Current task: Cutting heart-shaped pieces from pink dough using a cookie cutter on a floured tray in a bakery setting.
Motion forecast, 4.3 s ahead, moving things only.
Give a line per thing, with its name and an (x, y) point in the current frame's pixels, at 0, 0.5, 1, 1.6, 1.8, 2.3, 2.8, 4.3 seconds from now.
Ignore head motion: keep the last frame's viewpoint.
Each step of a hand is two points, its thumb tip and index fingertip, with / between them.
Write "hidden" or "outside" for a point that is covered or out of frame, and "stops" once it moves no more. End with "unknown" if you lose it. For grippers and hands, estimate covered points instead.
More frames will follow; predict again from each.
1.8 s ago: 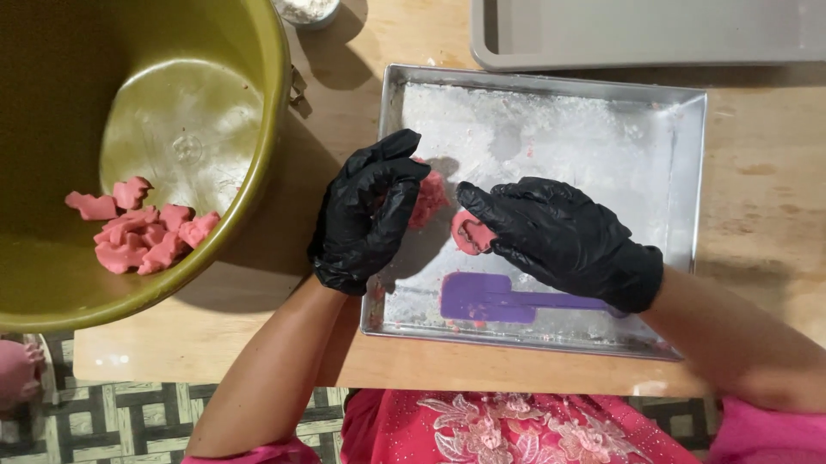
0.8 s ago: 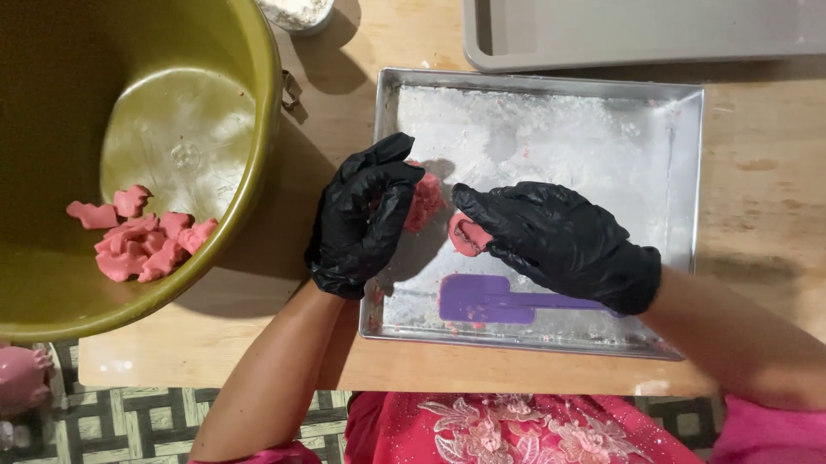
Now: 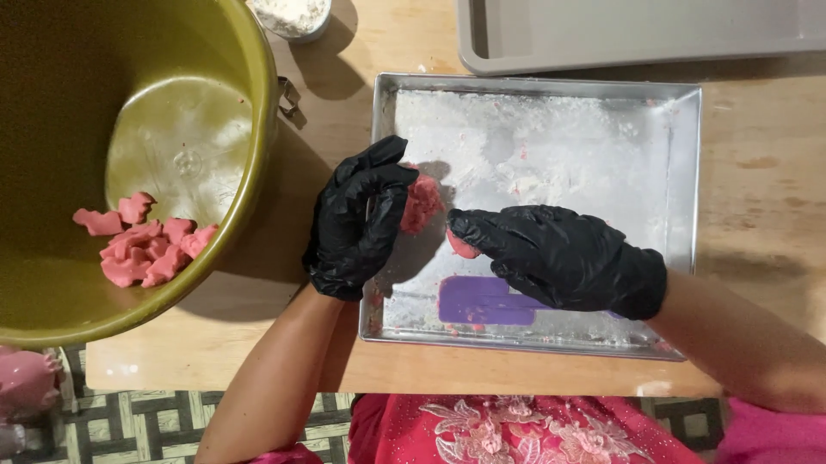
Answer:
purple silicone spatula: (508, 304) (508, 304) (508, 304) (489, 314) (491, 310) (510, 277) (498, 242) (492, 242)
left hand: (388, 189)/(396, 161) (385, 187)/(396, 165) (392, 185)/(406, 166) (390, 196)/(406, 178) (391, 194)/(407, 178) (391, 195)/(405, 173) (460, 235)/(461, 206) (475, 249)/(466, 221)
right hand: (485, 266)/(460, 226) (504, 312)/(474, 270) (556, 289)/(522, 261) (556, 291)/(506, 276) (551, 289)/(510, 275) (574, 257)/(530, 228) (528, 263)/(497, 213) (542, 249)/(491, 223)

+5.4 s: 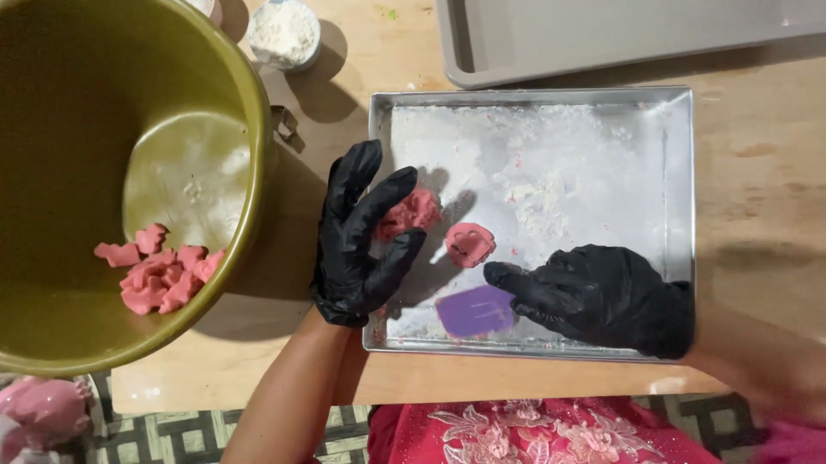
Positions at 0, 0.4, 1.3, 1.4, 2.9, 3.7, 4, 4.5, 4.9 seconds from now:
small flat piece of pink dough: (470, 245) (470, 245) (470, 245) (470, 245) (470, 247) (463, 247) (463, 247) (454, 253) hidden
left hand: (421, 230)/(405, 173) (415, 224)/(404, 178) (425, 223)/(424, 180) (425, 223)/(423, 180) (427, 222)/(427, 182) (421, 222)/(422, 182) (420, 221)/(421, 182) (385, 215)/(360, 157) (384, 214)/(357, 155)
right hand: (521, 304)/(500, 276) (532, 265)/(496, 227) (503, 239)/(468, 218) (501, 250)/(472, 222) (483, 235)/(445, 210) (485, 228)/(447, 197) (486, 231)/(449, 194) (462, 239)/(431, 203) (459, 272)/(414, 248)

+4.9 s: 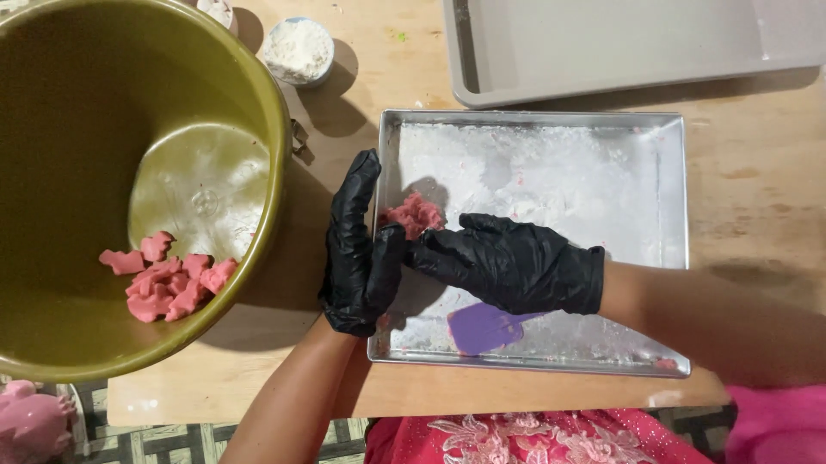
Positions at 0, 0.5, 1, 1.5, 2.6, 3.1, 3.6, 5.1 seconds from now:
left hand: (394, 222)/(369, 165) (393, 224)/(371, 163) (398, 222)/(373, 162) (403, 223)/(377, 164) (402, 221)/(386, 170) (403, 222)/(387, 170) (404, 224)/(388, 171) (424, 222)/(396, 169)
right hand: (463, 280)/(421, 256) (461, 289)/(417, 278) (451, 299)/(404, 285) (504, 281)/(463, 237) (523, 254)/(479, 221) (518, 269)/(475, 233) (511, 267)/(471, 235) (487, 279)/(444, 253)

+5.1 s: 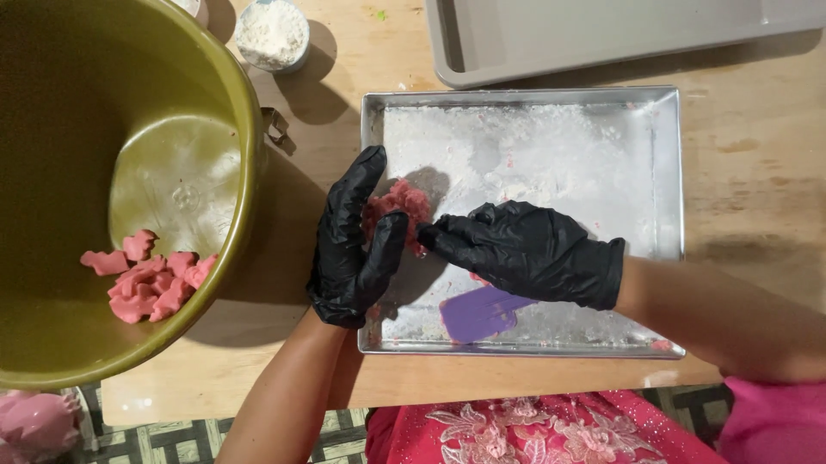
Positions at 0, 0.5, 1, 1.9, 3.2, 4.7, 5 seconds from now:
right hand: (475, 269)/(430, 244) (480, 271)/(431, 250) (483, 270)/(442, 242) (483, 269)/(447, 230) (494, 264)/(446, 240) stops

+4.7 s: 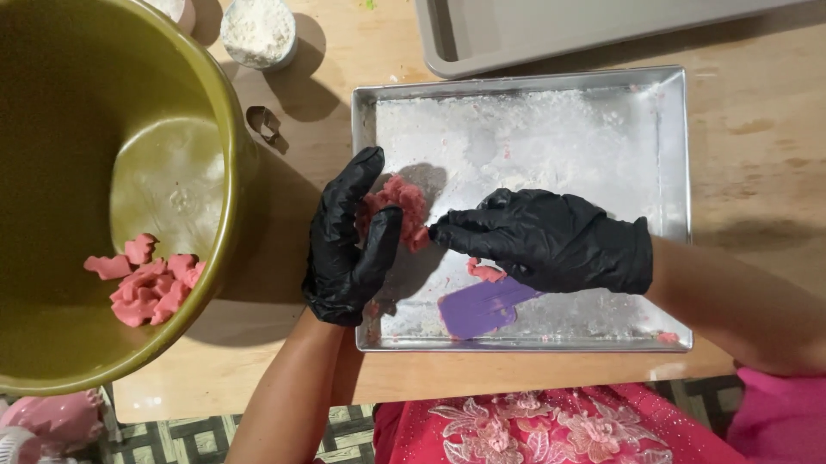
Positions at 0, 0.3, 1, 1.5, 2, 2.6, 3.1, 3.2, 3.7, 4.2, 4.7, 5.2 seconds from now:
heart-shaped metal cookie cutter: hidden hidden hidden (490, 246) (489, 235) hidden hidden hidden (494, 262) (505, 201) (515, 198) (503, 219)
small flat piece of pink dough: hidden hidden hidden (490, 247) (488, 235) hidden hidden hidden (489, 262) (505, 202) hidden hidden
left hand: (395, 209)/(372, 158) (395, 211)/(372, 159) (396, 210)/(373, 159) (396, 211)/(373, 160) (395, 211)/(373, 160) (394, 211)/(371, 159) (396, 211)/(372, 159) (395, 210)/(373, 159) (393, 210)/(372, 160) (496, 239)/(483, 161) (533, 210)/(533, 146) (523, 225)/(518, 161)
right hand: (492, 259)/(441, 229) (491, 254)/(443, 232) (487, 263)/(444, 246) (490, 260)/(446, 221) (484, 254)/(450, 201) (490, 246)/(450, 208) (491, 243)/(457, 208) (493, 244)/(458, 210) (488, 266)/(450, 230) (504, 190)/(478, 143) (502, 194)/(488, 127) (499, 222)/(478, 141)

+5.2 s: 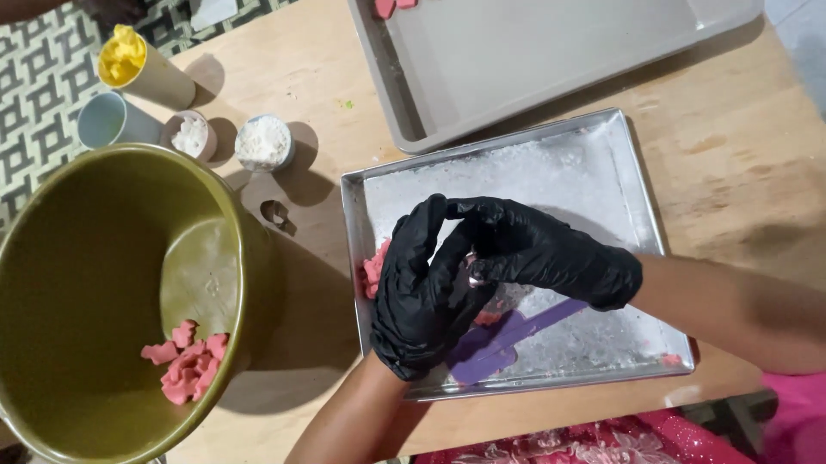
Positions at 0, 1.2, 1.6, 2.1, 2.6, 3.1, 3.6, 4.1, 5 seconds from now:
heart-shaped metal cookie cutter: (472, 269) (472, 291) (476, 285) (477, 284) (480, 287) (479, 284) (473, 280) (478, 285) (471, 288)
left hand: (490, 273)/(471, 222) (490, 309)/(487, 251) (490, 298)/(483, 247) (488, 290)/(469, 243) (493, 295)/(478, 245) (496, 295)/(480, 247) (491, 287)/(474, 235) (495, 289)/(477, 243) (492, 292)/(476, 246)
right hand: (472, 272)/(442, 207) (471, 270)/(442, 229) (478, 270)/(450, 235) (487, 273)/(462, 240) (487, 272)/(461, 244) (484, 269)/(459, 243) (482, 270)/(457, 237) (476, 272)/(454, 249) (470, 284)/(439, 251)

